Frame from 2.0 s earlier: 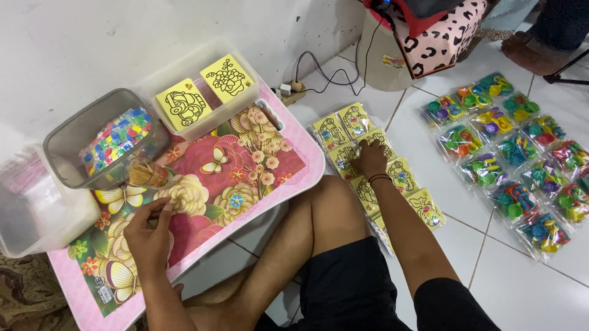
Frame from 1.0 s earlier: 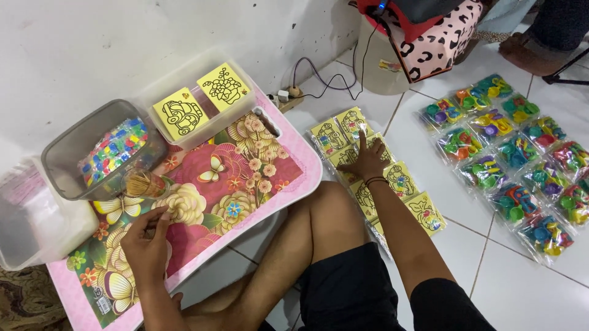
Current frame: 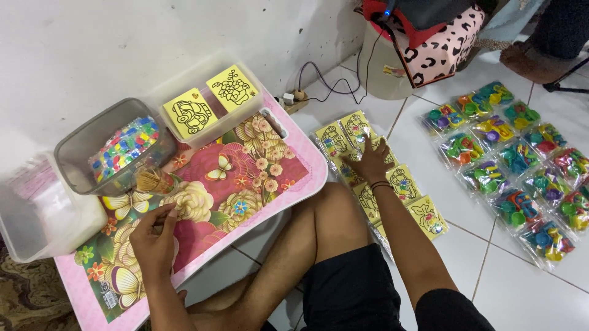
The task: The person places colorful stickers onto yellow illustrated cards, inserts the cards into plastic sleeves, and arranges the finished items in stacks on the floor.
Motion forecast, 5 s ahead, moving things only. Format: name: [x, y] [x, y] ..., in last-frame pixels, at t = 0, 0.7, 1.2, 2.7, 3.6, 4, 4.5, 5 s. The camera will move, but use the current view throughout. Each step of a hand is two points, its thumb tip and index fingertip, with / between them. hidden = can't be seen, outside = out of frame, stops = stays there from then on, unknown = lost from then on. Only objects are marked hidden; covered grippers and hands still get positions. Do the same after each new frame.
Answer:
clear plastic sleeve: hidden hidden hidden hidden [55, 189] [105, 142] [206, 180] [197, 184]
left hand: [175, 213]/[173, 204] [182, 210]/[183, 202] [178, 211]/[184, 201] [82, 203]/[88, 206] [52, 193]/[36, 182] [115, 182]/[113, 170] [192, 202]/[192, 193] [170, 206]/[169, 195]
right hand: [340, 159]/[365, 134] [223, 186]/[235, 184] [199, 182]/[220, 182] [200, 173]/[218, 178] [201, 167]/[223, 174] [218, 140]/[223, 159] [214, 168]/[213, 166] [218, 159]/[216, 158]

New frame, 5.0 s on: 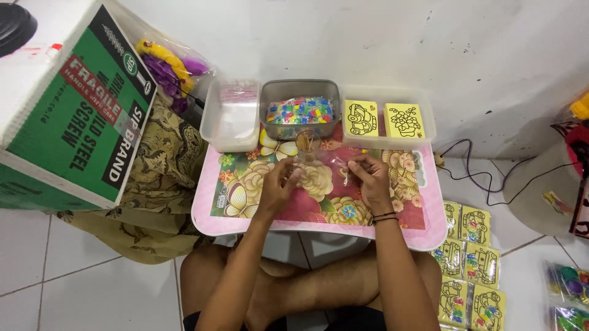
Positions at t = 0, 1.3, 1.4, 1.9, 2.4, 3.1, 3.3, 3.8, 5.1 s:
clear plastic sleeve: [324, 169] [328, 165] [329, 169] [328, 171] [327, 171] [331, 168] [333, 169] [325, 163] [316, 153]
left hand: [299, 171]/[300, 163] [304, 168]/[300, 179] [305, 168]/[300, 180] [309, 171]/[306, 182] [306, 168]/[306, 178] [304, 169]/[305, 179] [305, 169]/[306, 177] [295, 164]/[301, 169] [292, 157]/[298, 163]
right hand: [351, 162]/[349, 161] [355, 159]/[353, 167] [359, 157]/[357, 167] [350, 175]/[338, 176] [350, 173]/[343, 187] [373, 160]/[369, 139] [382, 155]/[374, 149] [398, 134]/[398, 127] [397, 115]/[388, 111]

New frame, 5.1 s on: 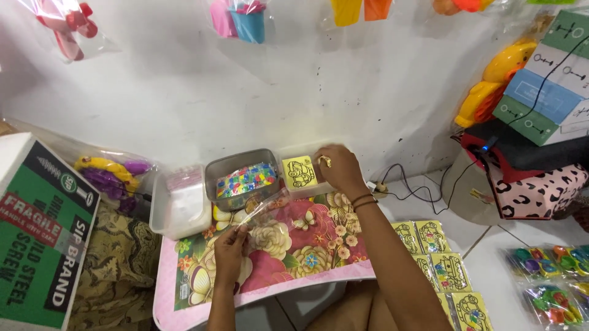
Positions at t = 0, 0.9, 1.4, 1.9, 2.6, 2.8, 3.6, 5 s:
yellow card with flower drawing: [326, 162] [314, 207] [324, 196] [319, 207] [319, 211] [319, 213] [312, 219] [291, 230]
clear plastic sleeve: [266, 216] [272, 221] [271, 223] [272, 224] [272, 225] [274, 226] [278, 226] [285, 232]
left hand: [243, 227]/[252, 230] [244, 229]/[252, 234] [245, 230]/[253, 234] [246, 230]/[253, 235] [249, 230]/[255, 235] [250, 230]/[256, 235] [253, 232]/[257, 236] [260, 237]/[263, 239]
right hand: [324, 164]/[316, 163] [321, 216]/[332, 182] [335, 197]/[345, 187] [331, 202]/[335, 190] [332, 204]/[334, 193] [332, 205]/[333, 193] [325, 208]/[324, 199] [308, 219]/[309, 205]

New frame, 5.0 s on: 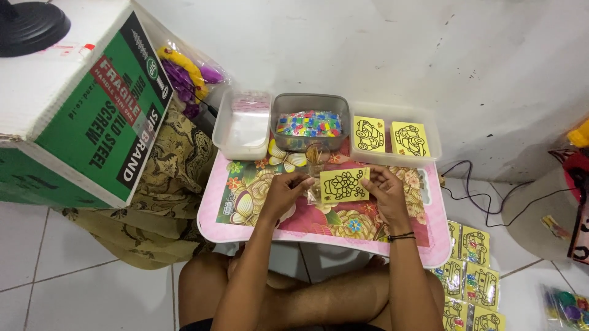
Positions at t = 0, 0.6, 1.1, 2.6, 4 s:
yellow card with flower drawing: [345, 185] [329, 184] [323, 187] [322, 184] [298, 180]
clear plastic sleeve: [336, 185] [336, 184] [330, 186] [332, 183] [313, 177]
left hand: [312, 181]/[313, 184] [309, 187]/[309, 181] [311, 188]/[310, 184] [312, 185]/[312, 174] [287, 173]/[288, 170]
right hand: [362, 180]/[366, 168] [357, 180]/[358, 173] [347, 187]/[348, 177] [349, 189]/[349, 174] [368, 173]/[364, 174]

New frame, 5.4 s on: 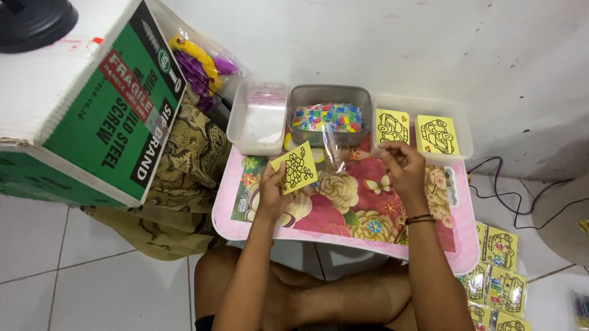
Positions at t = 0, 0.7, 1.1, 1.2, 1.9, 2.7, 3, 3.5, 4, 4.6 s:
yellow card with flower drawing: [294, 168] [290, 170] [291, 169] [291, 168] [295, 168] [327, 182] stops
clear plastic sleeve: [311, 160] [305, 161] [307, 160] [307, 161] [313, 160] [347, 182] stops
thin wooden stick: hidden hidden hidden hidden [350, 153] [394, 181] [406, 180] [395, 176] [390, 176] [384, 176]
left hand: [282, 165]/[285, 159] [278, 168]/[281, 162] [279, 165]/[283, 160] [279, 164]/[282, 159] [281, 166]/[284, 158] [312, 173]/[317, 168] [314, 176]/[317, 171] [321, 177]/[322, 170] [330, 184]/[321, 172] [327, 181]/[321, 172]
right hand: [382, 153]/[381, 147] [336, 170]/[335, 160] [342, 168]/[338, 160] [341, 166]/[341, 161] [360, 155]/[354, 149] [395, 192]/[397, 188] [398, 172]/[400, 176] [391, 176]/[392, 176] [396, 177]/[405, 158] [386, 181]/[385, 173]

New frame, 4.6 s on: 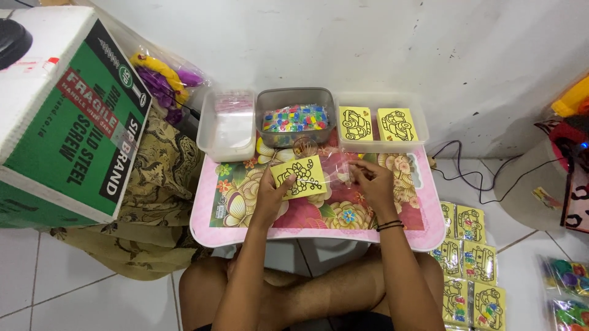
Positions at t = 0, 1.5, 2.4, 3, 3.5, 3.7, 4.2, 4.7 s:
yellow card with flower drawing: [299, 177] [299, 177] [304, 182] [310, 186] [311, 185] [311, 185] [306, 183] [306, 184]
clear plastic sleeve: [317, 175] [315, 175] [319, 181] [324, 186] [324, 187] [325, 187] [319, 184] [319, 185]
thin wooden stick: [349, 165] [344, 173] [341, 179] hidden hidden hidden hidden hidden
left hand: [295, 176]/[289, 168] [296, 175]/[289, 168] [302, 181]/[294, 167] [308, 188]/[300, 178] [312, 191]/[302, 177] [312, 191]/[302, 178] [307, 187]/[299, 172] [307, 188]/[300, 173]
right hand: [351, 170]/[349, 163] [347, 175]/[346, 169] [341, 182]/[344, 177] [332, 187]/[334, 180] [323, 195]/[325, 187] [323, 194]/[324, 187] [328, 188]/[331, 181] [326, 190]/[328, 184]

